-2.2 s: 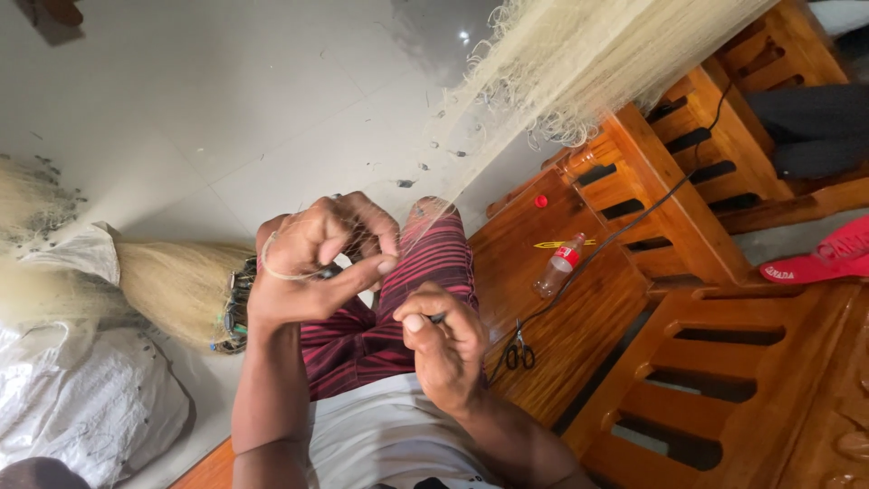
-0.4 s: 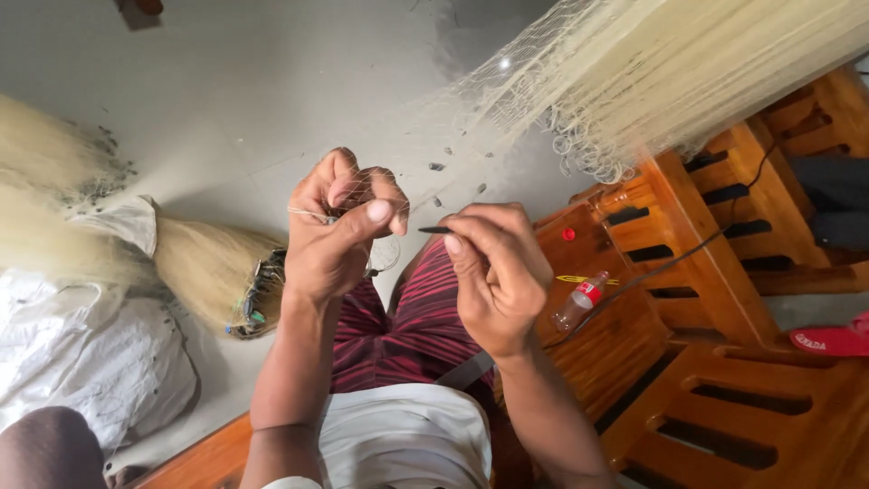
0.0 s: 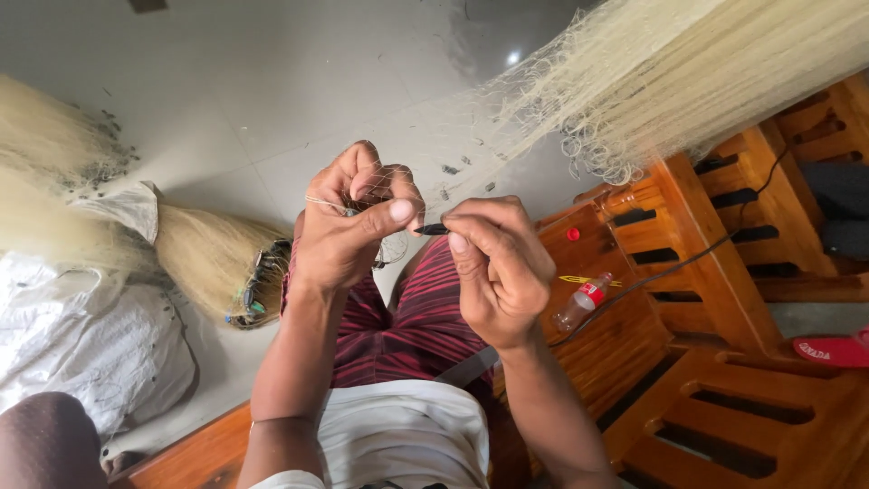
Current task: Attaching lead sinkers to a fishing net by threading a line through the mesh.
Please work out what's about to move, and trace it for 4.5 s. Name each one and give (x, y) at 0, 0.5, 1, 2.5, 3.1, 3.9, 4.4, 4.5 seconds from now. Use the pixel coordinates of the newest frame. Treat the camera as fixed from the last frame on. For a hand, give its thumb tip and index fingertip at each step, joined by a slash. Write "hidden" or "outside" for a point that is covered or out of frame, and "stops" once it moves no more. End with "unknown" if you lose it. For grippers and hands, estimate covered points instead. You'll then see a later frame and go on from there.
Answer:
cream fishing net with lead sinkers: (625, 88) (649, 98) (653, 94) (642, 100) (651, 96) (643, 95) (651, 112) (648, 106)
left hand: (412, 210)/(357, 202) (438, 199)/(386, 204) (411, 202)/(359, 200) (435, 210)/(375, 206) (436, 196)/(383, 209) (426, 229)/(366, 216) (425, 249)/(365, 239) (421, 251)/(361, 242)
right hand: (456, 228)/(447, 221) (430, 230)/(428, 216) (493, 259)/(479, 246) (477, 220)/(496, 195) (441, 212)/(447, 195) (455, 228)/(460, 212) (480, 266)/(477, 258) (475, 265)/(472, 257)

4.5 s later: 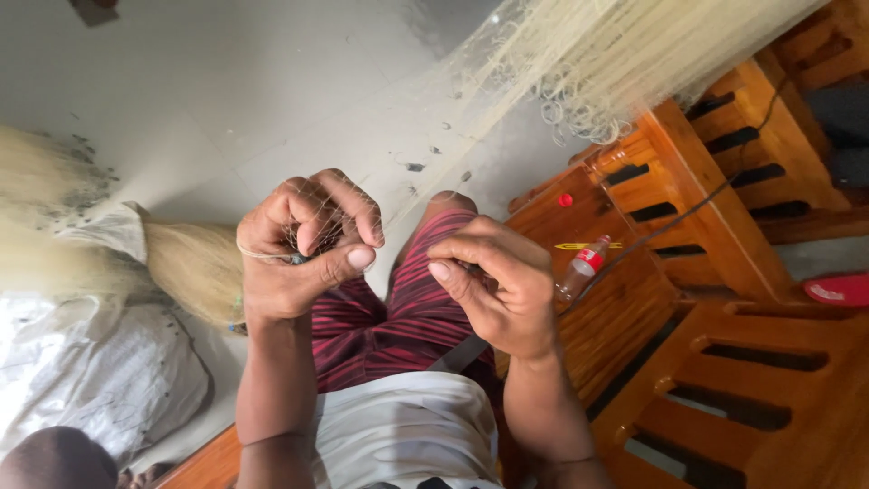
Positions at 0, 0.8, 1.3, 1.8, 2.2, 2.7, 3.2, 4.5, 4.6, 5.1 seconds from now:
cream fishing net with lead sinkers: (597, 61) (591, 73) (596, 78) (594, 79) (590, 74) (582, 77) (574, 66) (627, 42) (607, 55) (578, 62)
left hand: (374, 252)/(307, 252) (363, 270)/(302, 267) (380, 276)/(323, 280) (355, 231)/(305, 254) (364, 234)/(322, 261) (377, 234)/(323, 255) (380, 239)/(341, 249) (345, 241)/(324, 241) stops
right hand: (434, 260)/(432, 250) (438, 260)/(429, 258) (374, 316)/(366, 311) (418, 288)/(407, 280) (498, 296)/(496, 242) (428, 261)/(428, 255) (429, 261)/(438, 242) (451, 223)/(420, 242) (440, 277)/(430, 272) (424, 284)/(430, 266)

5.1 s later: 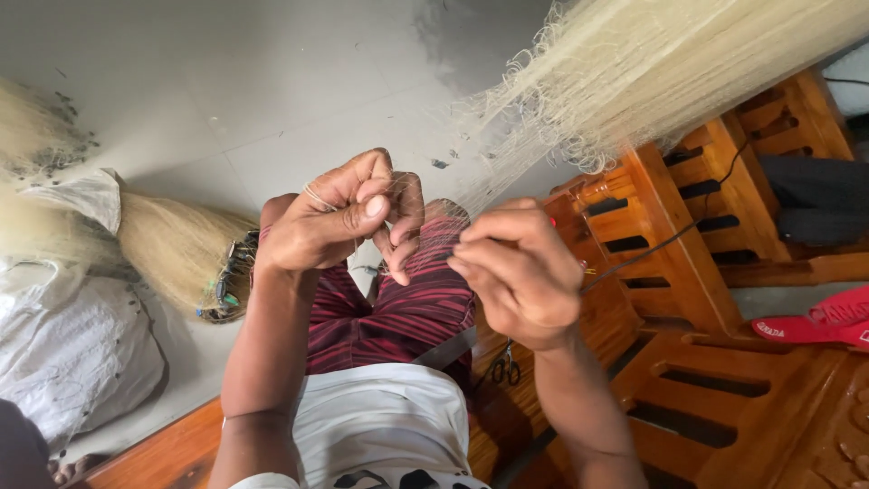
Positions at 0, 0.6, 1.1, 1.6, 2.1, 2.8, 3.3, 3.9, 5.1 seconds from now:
cream fishing net with lead sinkers: (618, 79) (627, 83) (626, 84) (618, 78) (628, 77) (634, 99) (629, 92) (617, 92) (617, 84)
black netting needle: hidden (576, 292) (512, 285) (534, 224) (521, 284) (384, 296) (461, 248) (429, 241) (510, 277)
left hand: (382, 207)/(360, 208) (387, 209)/(368, 215) (387, 213)/(369, 220) (394, 220)/(370, 228) (389, 225)/(359, 227) (412, 248)/(347, 213) (397, 228)/(337, 209) (402, 231)/(335, 212) (400, 217)/(338, 204)
right hand: (452, 258)/(460, 242) (588, 330)/(593, 295) (478, 294)/(472, 287) (504, 256)/(492, 249) (484, 304)/(477, 289) (384, 304)/(393, 255) (469, 260)/(463, 230) (448, 246)/(443, 230) (508, 281)/(501, 267)

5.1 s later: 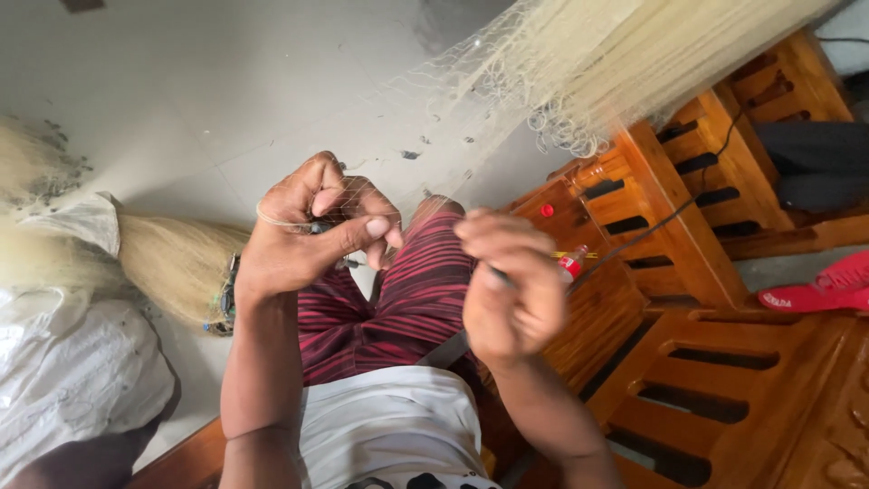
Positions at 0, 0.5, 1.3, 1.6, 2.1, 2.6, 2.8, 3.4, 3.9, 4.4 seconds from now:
cream fishing net with lead sinkers: (591, 68) (585, 78) (587, 80) (584, 81) (581, 82) (575, 85) (571, 85) (564, 85) stops
black netting needle: (498, 274) (463, 262) (409, 243) (412, 243) (426, 237) (419, 242) (418, 240) (417, 238) (412, 246) (410, 253)
left hand: (384, 222)/(320, 216) (379, 229)/(308, 223) (380, 244)/(306, 221) (385, 246)/(308, 223) (383, 251)/(308, 225) (385, 253)/(310, 227) (386, 256)/(310, 227) (383, 254)/(306, 224) (381, 254)/(304, 225) (391, 255)/(319, 232)
right hand: (496, 280)/(489, 265) (440, 236)/(435, 219) (434, 246)/(427, 231) (429, 248)/(432, 234) (446, 241)/(448, 234) (440, 246)/(441, 235) (440, 244)/(441, 234) (436, 243)/(441, 233) (432, 249)/(436, 239) (435, 255)/(443, 242)

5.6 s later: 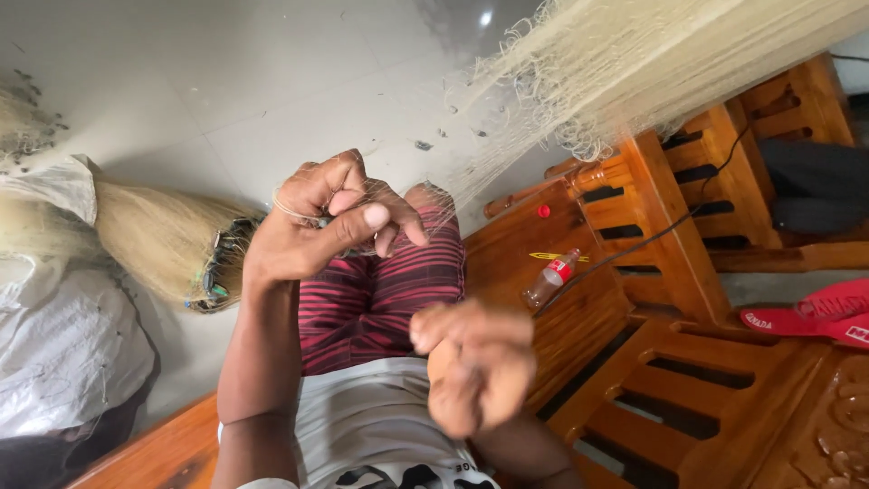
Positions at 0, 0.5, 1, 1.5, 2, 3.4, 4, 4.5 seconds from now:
cream fishing net with lead sinkers: (611, 71) (597, 79) (593, 88) (588, 89) (591, 80) (621, 78) (621, 56) (606, 44)
black netting needle: hidden (464, 264) (455, 280) (464, 291) (479, 290) (344, 269) (359, 219) (356, 192)
left hand: (383, 210)/(335, 216) (392, 239)/(317, 215) (398, 250)/(310, 223) (397, 245)/(305, 224) (416, 237)/(359, 230) (366, 241)/(308, 206) (343, 223)/(290, 181) (357, 202)/(294, 172)
right hand: (464, 364)/(467, 355) (436, 272)/(435, 250) (424, 282)/(419, 272) (435, 289)/(429, 278) (444, 288)/(435, 278) (365, 269)/(363, 251) (369, 231)/(380, 224) (372, 214)/(369, 202)

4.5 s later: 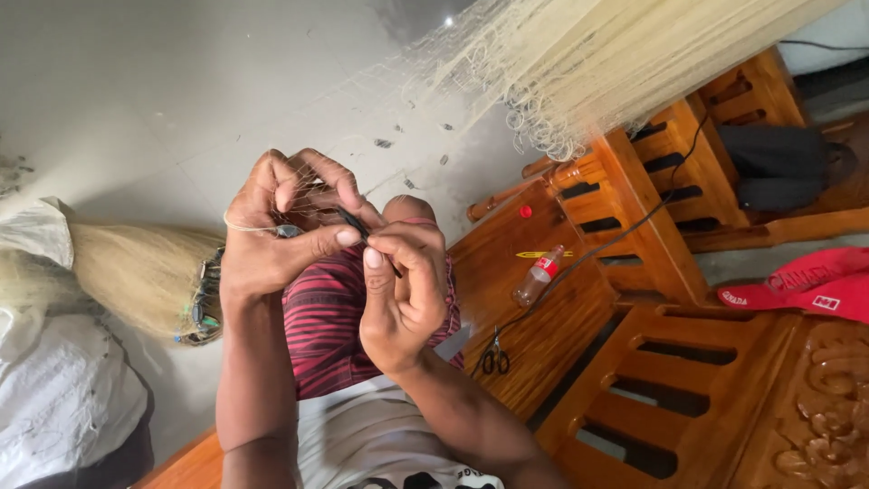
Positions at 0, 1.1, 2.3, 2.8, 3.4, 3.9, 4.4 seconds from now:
cream fishing net with lead sinkers: (577, 71) (555, 72) (552, 75) (553, 132) (562, 72) (551, 99) (568, 106)
black netting needle: (357, 225) (348, 235) (338, 252) (268, 272) (328, 258) (346, 297) (346, 334)
black-handled scissors: (494, 355) (494, 355) (494, 355) (494, 355) (499, 358) (570, 366) (443, 366)
left hand: (357, 233)/(294, 211) (338, 215)/(261, 223) (334, 228)/(248, 244) (237, 240)/(241, 229) (325, 236)/(243, 244) (357, 272)/(271, 278) (368, 307)/(291, 323)
right hand: (375, 245)/(370, 234) (351, 235)/(360, 224) (484, 281)/(484, 266) (527, 366)/(517, 360) (491, 357)/(503, 365) (586, 366)/(579, 328) (485, 272)/(475, 270)

